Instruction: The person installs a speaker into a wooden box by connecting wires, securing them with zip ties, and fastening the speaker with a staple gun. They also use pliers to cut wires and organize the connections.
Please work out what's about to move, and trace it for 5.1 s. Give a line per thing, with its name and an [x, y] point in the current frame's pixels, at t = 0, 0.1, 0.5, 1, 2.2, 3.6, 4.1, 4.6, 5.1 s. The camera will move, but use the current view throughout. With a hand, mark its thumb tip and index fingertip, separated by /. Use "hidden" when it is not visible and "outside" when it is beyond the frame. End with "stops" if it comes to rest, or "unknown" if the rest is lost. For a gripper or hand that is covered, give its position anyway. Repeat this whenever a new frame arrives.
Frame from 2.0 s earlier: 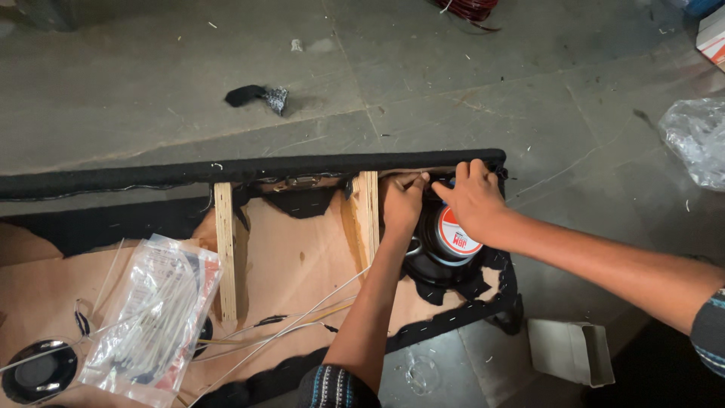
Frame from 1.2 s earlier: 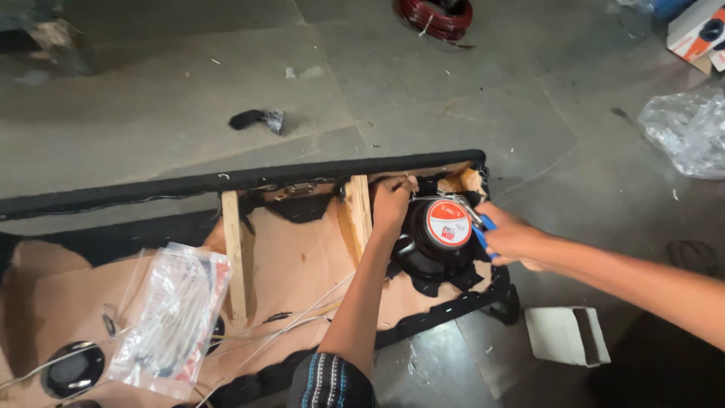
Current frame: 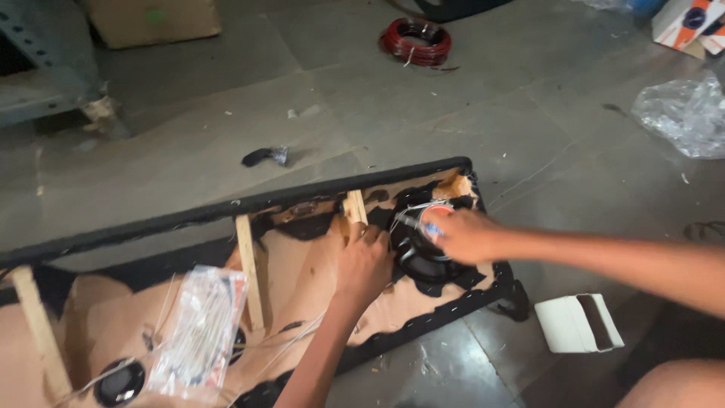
blue-handled cutting pliers: [428, 229] [423, 254] [435, 357] [496, 383] [484, 355] stops
white and yellow speaker wires: [297, 334] [288, 337] [389, 233] [294, 351] [319, 342] [324, 330] stops
left hand: [391, 254]/[385, 244] [386, 250]/[382, 242] [388, 245]/[380, 242] [360, 267]/[355, 251] [375, 316]/[378, 305] outside outside [280, 368]/[284, 332] [336, 329]/[339, 297]
right hand: [439, 238]/[428, 225] [437, 266]/[425, 250] [432, 358]/[441, 329] [488, 407]/[508, 374] [380, 271]/[377, 249] [335, 401]/[329, 399] outside outside [452, 405]/[459, 391]

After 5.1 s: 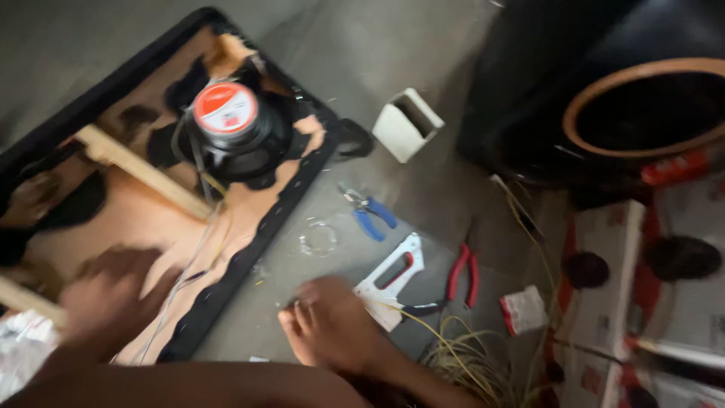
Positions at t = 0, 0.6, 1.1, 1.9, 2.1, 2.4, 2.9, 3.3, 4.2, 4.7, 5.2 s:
silver staple gun with red handle: [391, 281] [406, 294] [410, 287] [387, 275] [317, 159] [181, 106] [220, 175] [234, 168] [223, 170] stops
white and yellow speaker wires: [190, 266] [203, 292] [193, 311] [185, 279] [192, 275] [194, 276] [197, 249] [214, 253] [218, 266] stops
left hand: [204, 277]/[194, 242] [259, 185]/[245, 186] [254, 192]/[247, 186] [229, 195]/[213, 173] [227, 193]/[211, 175] [227, 197]/[214, 180] [188, 149]/[189, 142] [215, 150]/[228, 154] [227, 154]/[238, 151] [233, 154]/[243, 152] [235, 156]/[243, 151]
right hand: [346, 291]/[353, 274] [414, 286]/[446, 265] [420, 284]/[438, 248] [423, 290]/[383, 266] [384, 162]/[321, 161] [239, 130]/[234, 118] [236, 175]/[253, 186] [254, 189]/[262, 195] [239, 192]/[253, 201] [231, 191]/[241, 199] [233, 195]/[255, 204]

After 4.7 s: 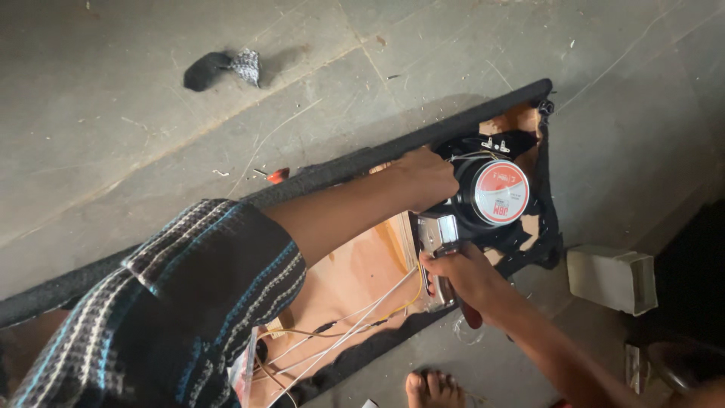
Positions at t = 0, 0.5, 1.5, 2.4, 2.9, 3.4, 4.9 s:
silver staple gun with red handle: [439, 255] [431, 241] [479, 342] [495, 322] [455, 278] [443, 271] [481, 368]
white and yellow speaker wires: [368, 314] [364, 312] [380, 331] [354, 340] [351, 336] stops
left hand: [416, 195]/[426, 194] [415, 195]/[424, 192] [438, 229]/[440, 211] [406, 298]/[409, 287] [402, 289]/[405, 282] stops
right hand: [423, 257]/[424, 264] [418, 258]/[430, 270] [489, 383]/[480, 354] [523, 347]/[494, 299] [499, 286]/[457, 260] [487, 277]/[459, 255] [507, 396]/[490, 367]

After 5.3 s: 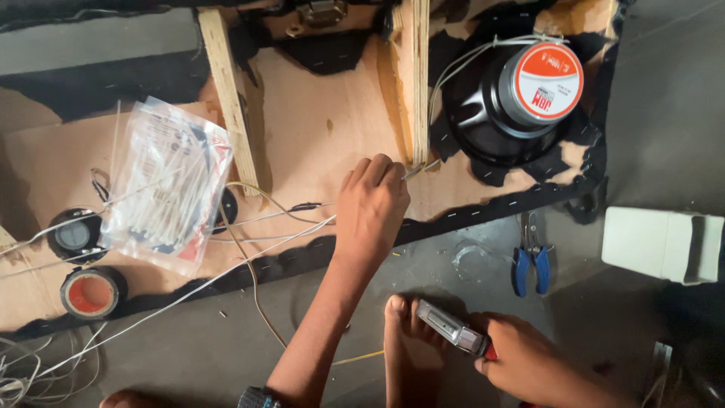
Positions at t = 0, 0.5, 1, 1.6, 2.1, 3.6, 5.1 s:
silver staple gun with red handle: [455, 331] [463, 336] [458, 327] [461, 307] [475, 305] [498, 339] [501, 311]
plastic bag of zip ties: [167, 185] [167, 185] [167, 185] [179, 175] [161, 196] [108, 157] [108, 157]
white and yellow speaker wires: [326, 221] [333, 224] [315, 223] [317, 208] [317, 208] [272, 205] [296, 214]
left hand: [399, 187]/[400, 180] [401, 184]/[401, 181] [387, 187]/[390, 185] [274, 222]/[282, 214] [198, 286]/[215, 237] [167, 401]/[153, 397] [213, 270]/[213, 254]
right hand: [474, 362]/[465, 329] [475, 368]/[469, 332] [468, 359]/[474, 333] [473, 345]/[482, 327] [487, 341]/[495, 318] [472, 361]/[513, 352] [375, 203]/[362, 193]

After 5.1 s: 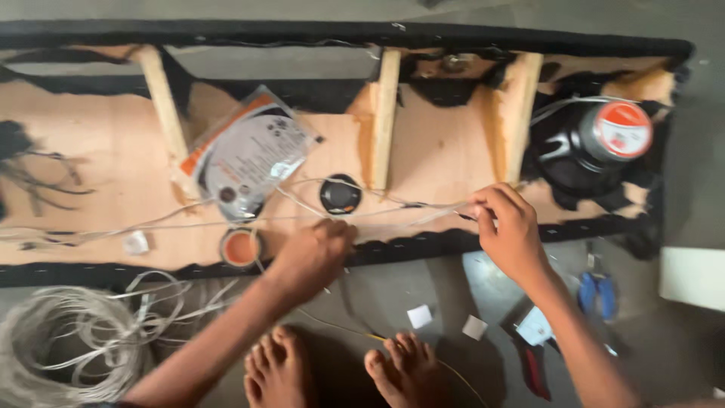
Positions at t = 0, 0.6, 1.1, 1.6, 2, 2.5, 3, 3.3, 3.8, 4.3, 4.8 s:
blue-handled cutting pliers: [595, 286] [595, 286] [595, 286] [595, 286] [595, 286] [499, 275] [381, 262] [349, 238] [339, 229] stops
white and yellow speaker wires: [402, 215] [403, 196] [378, 196] [402, 201] [391, 200] [390, 197] [386, 192] [376, 195] stops
left hand: [346, 247]/[347, 234] [352, 178]/[357, 169] [344, 197]/[337, 186] [332, 203]/[331, 196] [331, 199]/[329, 196] [316, 194]/[316, 190] [321, 196]/[321, 198] [318, 197]/[319, 200] stops
right hand: [483, 207]/[475, 198] [441, 214]/[434, 204] [402, 203]/[395, 188] [554, 320]/[563, 304] [622, 336]/[637, 322] [599, 284]/[621, 290] [376, 273]/[372, 264] [339, 246]/[336, 235] [337, 242]/[331, 228] [328, 239]/[325, 221] [326, 239]/[324, 229]

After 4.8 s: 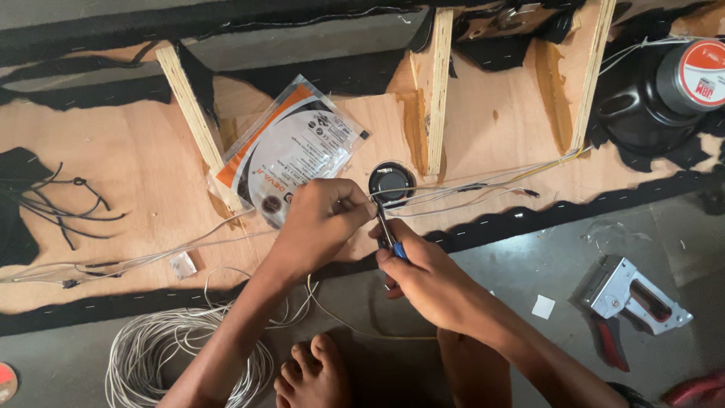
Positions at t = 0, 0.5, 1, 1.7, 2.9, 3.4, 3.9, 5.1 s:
blue-handled cutting pliers: [390, 243] [392, 245] [397, 247] [564, 336] [555, 358] [589, 359] stops
white and yellow speaker wires: [428, 193] [429, 194] [430, 193] [449, 193] [450, 192] [450, 190] [532, 190] [524, 190]
left hand: [369, 209]/[363, 210] [369, 209]/[367, 212] [374, 215]/[375, 219] [379, 227]/[383, 222] [381, 185]/[380, 173] [381, 194]/[382, 182] [501, 212]/[510, 192] [507, 202]/[509, 197]
right hand: [378, 252]/[371, 237] [383, 250]/[370, 223] [394, 259]/[377, 231] [550, 341]/[562, 325] [535, 369]/[560, 336] [557, 333]/[562, 305] [562, 203]/[564, 180] [644, 336]/[656, 299]

